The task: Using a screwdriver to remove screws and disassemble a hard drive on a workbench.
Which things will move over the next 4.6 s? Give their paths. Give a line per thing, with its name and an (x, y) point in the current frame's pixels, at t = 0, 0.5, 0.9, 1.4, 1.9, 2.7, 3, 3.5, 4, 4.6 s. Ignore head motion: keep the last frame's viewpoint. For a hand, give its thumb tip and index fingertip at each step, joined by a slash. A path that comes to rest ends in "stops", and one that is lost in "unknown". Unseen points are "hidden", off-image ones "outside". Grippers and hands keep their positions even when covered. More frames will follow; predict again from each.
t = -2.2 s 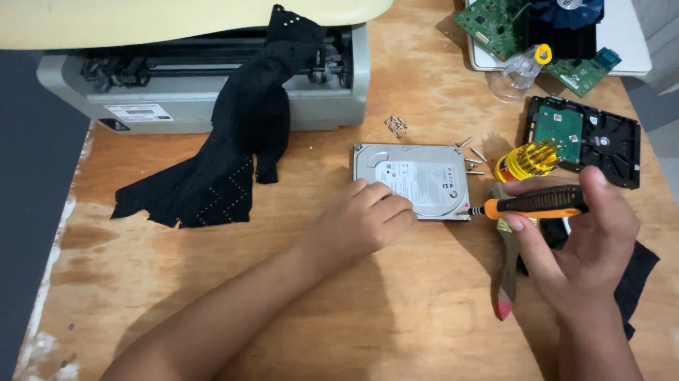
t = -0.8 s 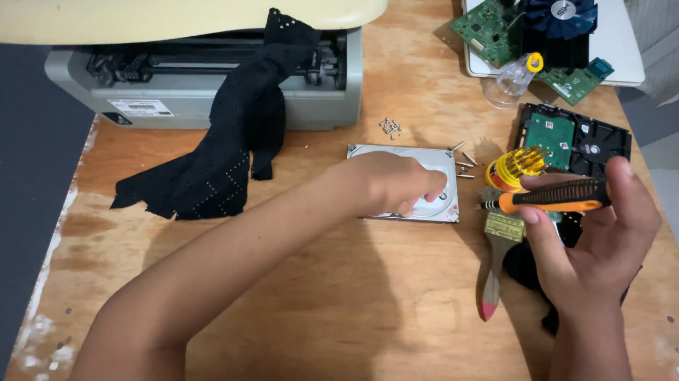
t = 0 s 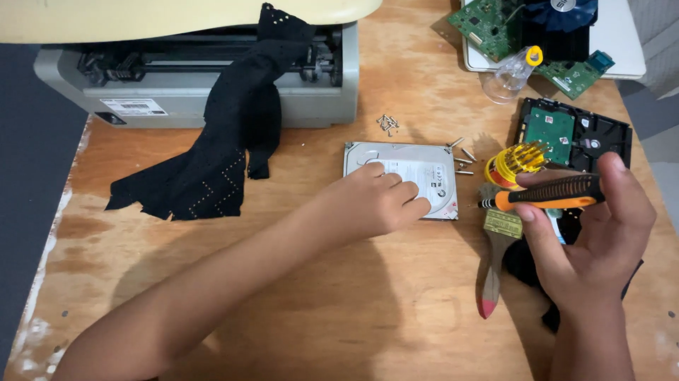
orange and black screwdriver: (542, 196) (546, 197) (544, 197) (540, 197) (538, 198) (484, 200) (482, 203) (462, 201) (436, 187) (434, 189)
left hand: (402, 187)/(396, 211) (387, 190)/(402, 209) (377, 192)/(413, 195) (399, 209)/(394, 193) (397, 202)/(395, 214) (381, 199)/(384, 225) (372, 194)/(378, 225) (398, 216)/(400, 202) (391, 222)/(402, 188) (392, 221)/(403, 190)
right hand: (524, 207)/(608, 170) (527, 205)/(612, 169) (525, 208)/(608, 170) (521, 207)/(602, 167) (522, 208)/(604, 171) (475, 212)/(521, 168) (470, 215)/(518, 169) (453, 214)/(490, 164) (429, 201)/(461, 153) (428, 203)/(460, 154)

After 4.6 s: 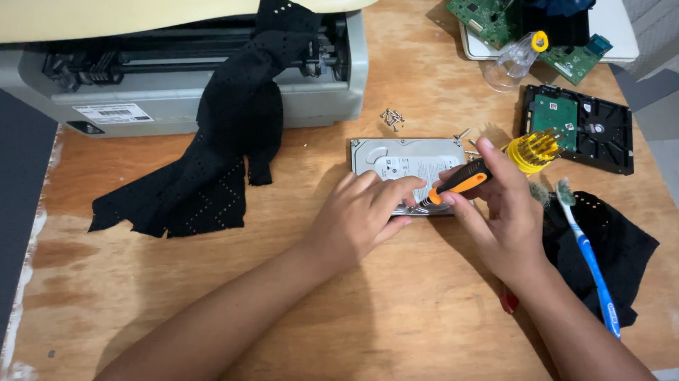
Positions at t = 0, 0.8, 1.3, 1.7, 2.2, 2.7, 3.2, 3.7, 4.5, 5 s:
orange and black screwdriver: (455, 185) (446, 188) (451, 187) (450, 189) (444, 189) (436, 188) (437, 191) (441, 189) (436, 190) (432, 194)
left hand: (408, 221)/(420, 188) (407, 212)/(418, 186) (405, 215)/(418, 189) (406, 213)/(417, 184) (406, 214)/(415, 179) (407, 212)/(415, 178) (444, 223)/(423, 184) (444, 211)/(425, 150) (438, 221)/(421, 140) (438, 223)/(418, 132)
right hand: (448, 200)/(484, 147) (437, 203)/(472, 152) (442, 203)/(479, 154) (441, 203)/(478, 156) (450, 204)/(464, 157) (459, 184)/(441, 157) (470, 175)/(452, 164) (441, 191)/(451, 165) (444, 199)/(447, 169) (446, 194)/(443, 175)

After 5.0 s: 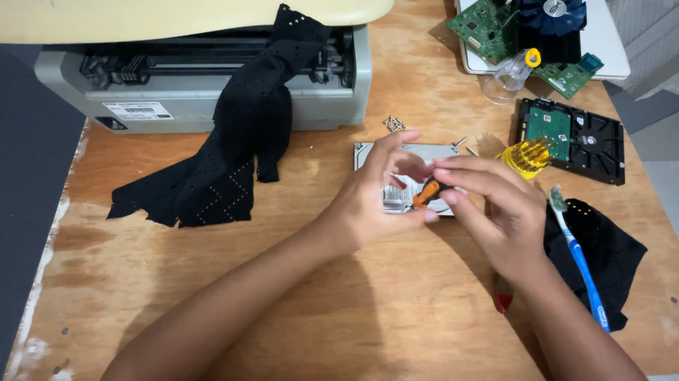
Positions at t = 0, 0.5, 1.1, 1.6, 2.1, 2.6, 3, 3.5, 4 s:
orange and black screwdriver: (429, 190) (428, 191) (429, 190) (421, 188) (451, 177) (435, 182) (435, 182) (428, 185) (439, 187)
left hand: (435, 219)/(417, 134) (429, 215)/(416, 138) (418, 214)/(417, 147) (412, 211)/(412, 147) (413, 205)/(418, 147) (415, 204)/(420, 152) (418, 205)/(417, 162) (420, 210)/(423, 162) (421, 209)/(424, 159)
right hand: (442, 191)/(440, 173) (449, 194)/(433, 159) (437, 198)/(425, 165) (425, 203)/(422, 169) (458, 189)/(475, 148) (446, 193)/(458, 160) (448, 193)/(453, 160) (431, 200)/(440, 164) (427, 194)/(460, 169)

